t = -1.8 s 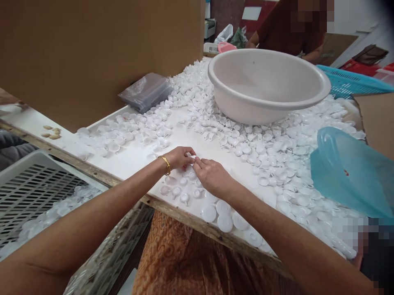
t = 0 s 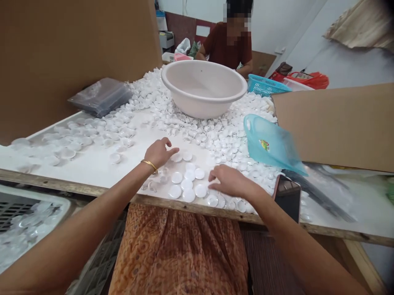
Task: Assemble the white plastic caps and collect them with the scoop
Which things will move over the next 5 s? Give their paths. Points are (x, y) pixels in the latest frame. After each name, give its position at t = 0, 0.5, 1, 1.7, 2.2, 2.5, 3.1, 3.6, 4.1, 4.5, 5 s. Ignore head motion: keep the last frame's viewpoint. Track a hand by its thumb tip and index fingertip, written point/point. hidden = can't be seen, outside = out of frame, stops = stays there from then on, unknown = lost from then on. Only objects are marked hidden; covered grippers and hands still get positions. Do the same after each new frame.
white plastic cap: hidden (177, 167) (155, 164) (153, 159) (172, 156) hidden hidden hidden (162, 151) stops
white plastic cap: hidden hidden hidden hidden (212, 191) (214, 187) (165, 174) (160, 171) (159, 172) (159, 165) (159, 166)
left hand: (177, 149)/(169, 148) (182, 163)/(182, 171) (159, 163)/(161, 162) (159, 163)/(159, 162) (174, 149)/(168, 146) (185, 164)/(185, 164) (161, 173)/(159, 172) (161, 173)/(156, 173) (160, 175)/(157, 173) (161, 170)/(158, 170) (160, 171)/(156, 173)
right hand: (206, 184)/(207, 181) (187, 170)/(188, 172) (163, 168)/(161, 169) (165, 172)/(161, 172) (211, 191)/(209, 183) (212, 192)/(212, 183) (161, 180)/(165, 172) (160, 177)/(160, 170) (162, 179)/(161, 172) (163, 173)/(161, 170) (163, 174)/(161, 172)

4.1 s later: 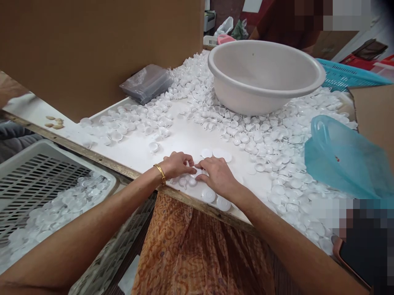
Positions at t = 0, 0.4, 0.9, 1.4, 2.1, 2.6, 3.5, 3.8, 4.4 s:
white plastic cap: (198, 170) (198, 162) (198, 164) (198, 160) (208, 154) stops
white plastic cap: hidden hidden hidden hidden (262, 193) (190, 165) (196, 165) (196, 168) (201, 171)
left hand: (196, 172)/(192, 169) (197, 167)/(193, 166) (196, 167)/(191, 168) (199, 165)/(192, 163) (197, 179)/(196, 177) (187, 165)/(188, 166) (195, 168)/(193, 165) (197, 167)/(193, 165) (202, 170)/(198, 167)
right hand: (197, 177)/(197, 169) (199, 170)/(197, 167) (198, 171)/(197, 168) (202, 168)/(199, 162) (258, 189)/(260, 191) (196, 170)/(192, 172) (203, 172)/(198, 168) (203, 179)/(205, 170) (199, 174)/(205, 171)

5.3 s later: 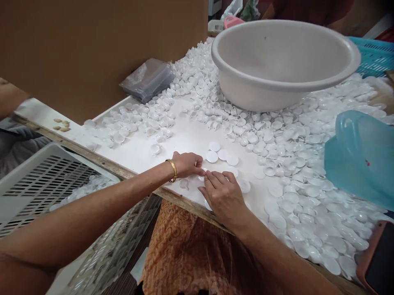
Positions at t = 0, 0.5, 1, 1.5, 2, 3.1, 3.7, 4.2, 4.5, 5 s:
white plastic cap: (203, 172) (203, 162) (203, 161) (185, 161) hidden hidden hidden hidden hidden hidden
left hand: (206, 174)/(197, 171) (185, 187)/(182, 159) (189, 166)/(187, 162) (167, 151)/(167, 148) (193, 139)/(196, 136) (155, 139)/(162, 136) (202, 160)/(208, 156) (178, 154)/(177, 155) (188, 154)/(185, 157) (259, 214)/(256, 204)
right hand: (202, 186)/(201, 180) (205, 177)/(206, 164) (216, 162)/(219, 141) (176, 171)/(179, 150) (195, 181)/(195, 156) (181, 193)/(186, 167) (230, 172)/(228, 160) (252, 176)/(249, 167) (253, 176)/(250, 168) (281, 180)/(274, 176)

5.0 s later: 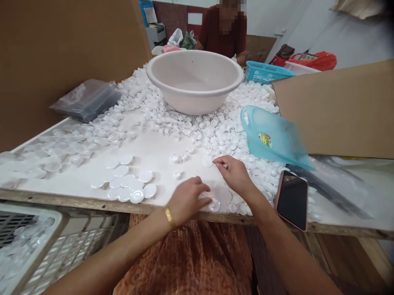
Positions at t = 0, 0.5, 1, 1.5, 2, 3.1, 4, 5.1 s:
white plastic cap: (208, 162) (179, 169) (178, 174) (175, 172) (176, 183) (145, 177) stops
left hand: (207, 196)/(206, 189) (176, 177)/(176, 179) (174, 179)/(177, 177) (172, 183)/(179, 177) (172, 192)/(176, 187) (184, 171)/(186, 173) (182, 187)/(190, 180) (179, 188)/(185, 181)
right hand: (217, 164)/(213, 163) (187, 178)/(184, 169) (179, 177)/(180, 175) (179, 172)/(174, 169) (183, 183)/(177, 174) (188, 164)/(189, 167) (188, 174)/(186, 171) (186, 175)/(182, 172)

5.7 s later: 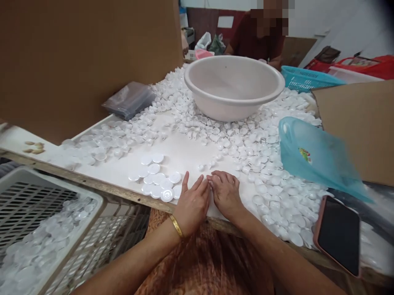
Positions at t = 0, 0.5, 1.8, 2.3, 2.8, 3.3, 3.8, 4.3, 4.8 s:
white plastic cap: (209, 181) hidden (178, 154) stops
white plastic cap: hidden hidden (219, 178) (220, 179) (222, 177) (178, 177) stops
left hand: (210, 195)/(216, 188) (188, 171)/(190, 166) (219, 175)/(220, 171) (223, 178)/(221, 178) (224, 178)/(221, 175) (195, 164)/(193, 160) (224, 179)/(229, 171) (216, 180)/(222, 176) (224, 175)/(222, 177)
right hand: (213, 183)/(208, 179) (200, 180)/(194, 171) (229, 181)/(223, 175) (226, 178)/(224, 177) (224, 179)/(221, 175) (201, 184)/(199, 168) (256, 211)/(251, 203) (241, 181)/(238, 182) (228, 173)/(228, 173)

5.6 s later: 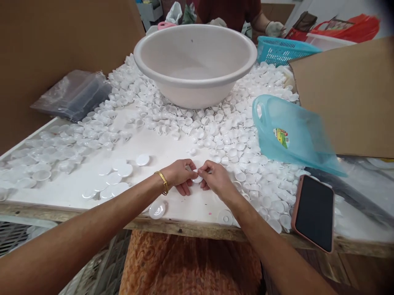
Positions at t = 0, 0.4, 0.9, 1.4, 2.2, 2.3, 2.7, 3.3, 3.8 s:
white plastic cap: (197, 175) (196, 173) (144, 173) stops
white plastic cap: hidden hidden hidden hidden (197, 182) (197, 183) (197, 181) (183, 175) (161, 177)
left hand: (199, 176)/(197, 173) (198, 175)/(198, 169) (187, 161)/(191, 151) (194, 187)/(199, 181) (195, 182)/(192, 184) (196, 183)/(194, 182) (200, 181)/(196, 180) (184, 175)/(181, 168) (226, 184)/(223, 183)
right hand: (198, 171)/(201, 173) (198, 171)/(199, 173) (218, 200)/(217, 195) (225, 195)/(221, 196) (199, 180)/(199, 179) (199, 180)/(199, 179) (198, 177)/(198, 180) (204, 184)/(204, 175) (239, 188)/(239, 182)

